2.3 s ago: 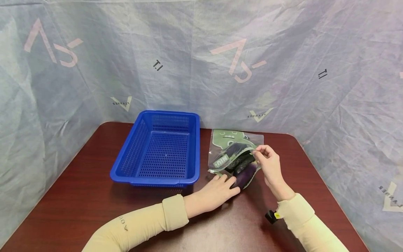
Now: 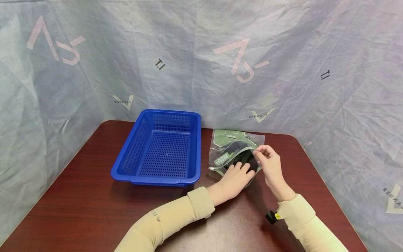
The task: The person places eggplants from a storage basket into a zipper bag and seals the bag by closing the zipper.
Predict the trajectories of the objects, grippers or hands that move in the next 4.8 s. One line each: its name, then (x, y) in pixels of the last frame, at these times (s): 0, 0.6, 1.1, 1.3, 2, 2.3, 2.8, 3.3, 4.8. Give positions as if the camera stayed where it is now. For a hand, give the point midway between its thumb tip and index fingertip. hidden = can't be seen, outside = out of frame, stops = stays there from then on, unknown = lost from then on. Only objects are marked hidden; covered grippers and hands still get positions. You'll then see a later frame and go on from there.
left hand: (249, 178) (251, 175) (242, 174) (230, 167) (217, 164) (217, 162) (215, 163) (214, 162) (216, 166)
right hand: (256, 151) (258, 151) (259, 151) (260, 151) (266, 153) (270, 157) (274, 165) (260, 164) (223, 167)

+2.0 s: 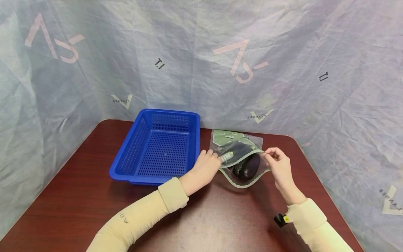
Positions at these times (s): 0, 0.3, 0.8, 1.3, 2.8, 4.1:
right hand: (265, 154) (269, 158) (273, 165) (258, 164) (222, 167) (229, 170)

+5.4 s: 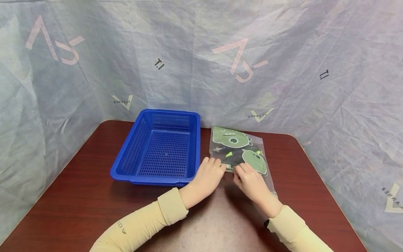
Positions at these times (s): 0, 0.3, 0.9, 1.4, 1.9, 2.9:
left hand: (222, 169) (221, 169) (234, 174) (234, 174) (232, 174) (230, 176)
right hand: (239, 174) (243, 176) (244, 176) (245, 177) (252, 180) (273, 185)

